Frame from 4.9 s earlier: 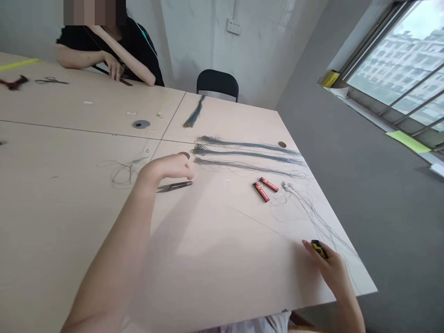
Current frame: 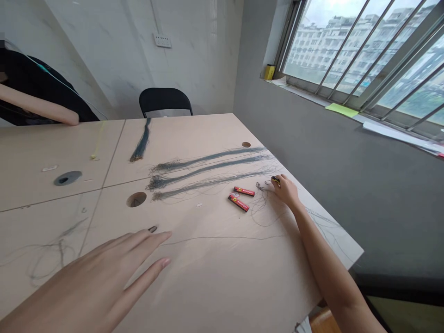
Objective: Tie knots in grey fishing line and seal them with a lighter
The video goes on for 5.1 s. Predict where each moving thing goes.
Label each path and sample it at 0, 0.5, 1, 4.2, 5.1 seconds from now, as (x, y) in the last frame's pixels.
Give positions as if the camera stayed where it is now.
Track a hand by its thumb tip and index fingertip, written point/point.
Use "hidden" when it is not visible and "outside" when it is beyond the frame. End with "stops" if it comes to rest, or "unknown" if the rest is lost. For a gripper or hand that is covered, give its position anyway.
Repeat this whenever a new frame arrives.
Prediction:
yellow and black lighter: (276, 179) (281, 177) (277, 186) (292, 198) (282, 198)
grey fishing line with hook: hidden hidden (263, 225) (219, 210) (211, 213)
right hand: (272, 181)/(270, 181) (271, 175)/(273, 180) (264, 187)/(264, 192) (282, 204)/(279, 205) (263, 201)/(262, 199)

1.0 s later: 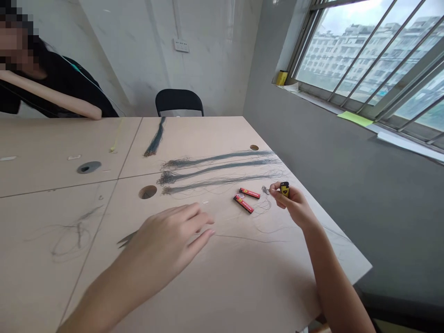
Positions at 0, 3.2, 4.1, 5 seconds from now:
yellow and black lighter: (284, 190) (298, 204) (288, 202) (223, 225)
grey fishing line with hook: (267, 227) (225, 208) (218, 209) (156, 277)
right hand: (271, 189)/(271, 194) (287, 209)/(284, 210) (269, 203)/(268, 202) (186, 238)/(192, 239)

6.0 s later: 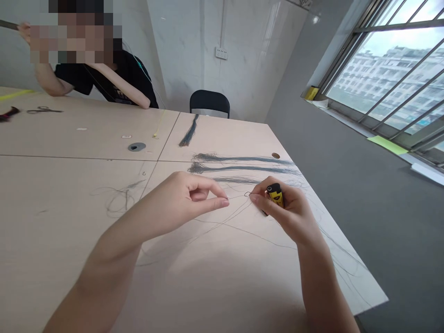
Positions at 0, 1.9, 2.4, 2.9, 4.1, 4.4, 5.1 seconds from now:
yellow and black lighter: (275, 195) hidden hidden (349, 242) (333, 237) (335, 238) (259, 247)
grey fishing line with hook: (243, 231) (243, 231) (240, 236) (228, 246) (226, 241) (226, 239) (219, 241)
grey fishing line with hook: (205, 227) (273, 222) (254, 233) (242, 238) (240, 236) (240, 238) (222, 237)
grey fishing line with hook: (222, 222) hidden hidden hidden hidden hidden (247, 230)
left hand: (229, 199)/(219, 205) (176, 216)/(177, 225) (182, 230)/(186, 237) (136, 243)/(152, 246) (144, 243)/(161, 239) (140, 240)/(151, 242) (211, 246)/(214, 250)

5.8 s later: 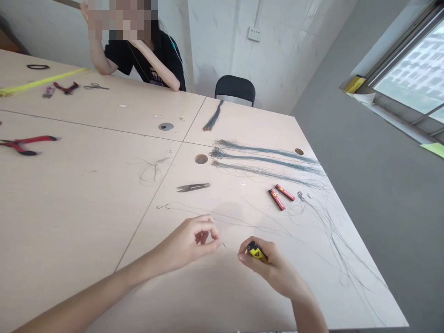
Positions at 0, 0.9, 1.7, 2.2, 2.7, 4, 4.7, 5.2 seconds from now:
yellow and black lighter: (257, 253) (349, 255) (346, 252) (344, 251) (344, 251) (341, 250) (314, 251) (310, 252)
grey fishing line with hook: (267, 222) (255, 227) (254, 227) (250, 227) (250, 226) (247, 225) (240, 223) (234, 224)
left hand: (219, 240)/(213, 248) (159, 202)/(163, 205) (143, 205)/(164, 210) (149, 208)/(153, 211) (158, 207)/(165, 206) (158, 207)/(166, 210) (166, 207)/(168, 207) (160, 202)/(160, 206)
right hand: (239, 252)/(242, 260) (331, 246)/(345, 269) (330, 243)/(345, 267) (328, 242)/(331, 249) (328, 241)/(329, 246) (326, 238)/(326, 245) (297, 247)/(294, 240) (297, 243)/(295, 246)

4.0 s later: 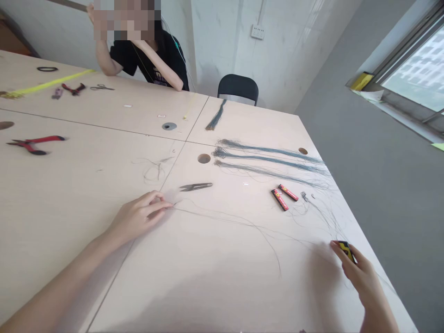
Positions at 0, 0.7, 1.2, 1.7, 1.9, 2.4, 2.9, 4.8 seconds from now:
yellow and black lighter: (346, 252) (317, 252) (314, 253) (288, 257) (285, 260) (274, 258) (273, 257) (266, 252)
grey fishing line with hook: (236, 221) (235, 221) (233, 222) (224, 221) (221, 222) (219, 226) (215, 225) (209, 218)
grey fishing line with hook: (239, 218) (239, 218) (236, 219) (228, 217) (224, 217) (223, 219) (218, 218) (209, 217)
grey fishing line with hook: (250, 225) (242, 223) (236, 223) (228, 223) (224, 225) (223, 228) (218, 228) (211, 221)
left hand: (162, 206)/(169, 208) (169, 205)/(171, 206) (163, 200)/(163, 205) (191, 233)/(199, 210) (184, 234)/(193, 213) (159, 216)/(168, 206) (151, 202)/(148, 204) (141, 203)/(145, 193)
right hand: (330, 240)/(331, 247) (301, 248)/(298, 241) (300, 244)/(298, 247) (283, 251)/(275, 240) (284, 255)/(271, 245) (270, 250)/(262, 242) (274, 251)/(263, 242) (274, 249)/(263, 244)

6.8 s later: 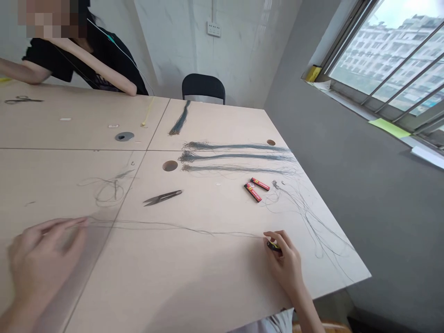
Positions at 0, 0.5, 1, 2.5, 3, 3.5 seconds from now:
yellow and black lighter: (274, 246) (253, 212) (242, 206) (247, 208) stops
grey fishing line with hook: (177, 228) (159, 226) stops
grey fishing line with hook: (163, 224) (147, 222) stops
grey fishing line with hook: (180, 229) (162, 227) stops
right hand: (269, 242)/(262, 237) (253, 201)/(239, 197) (284, 163)/(280, 160) unknown

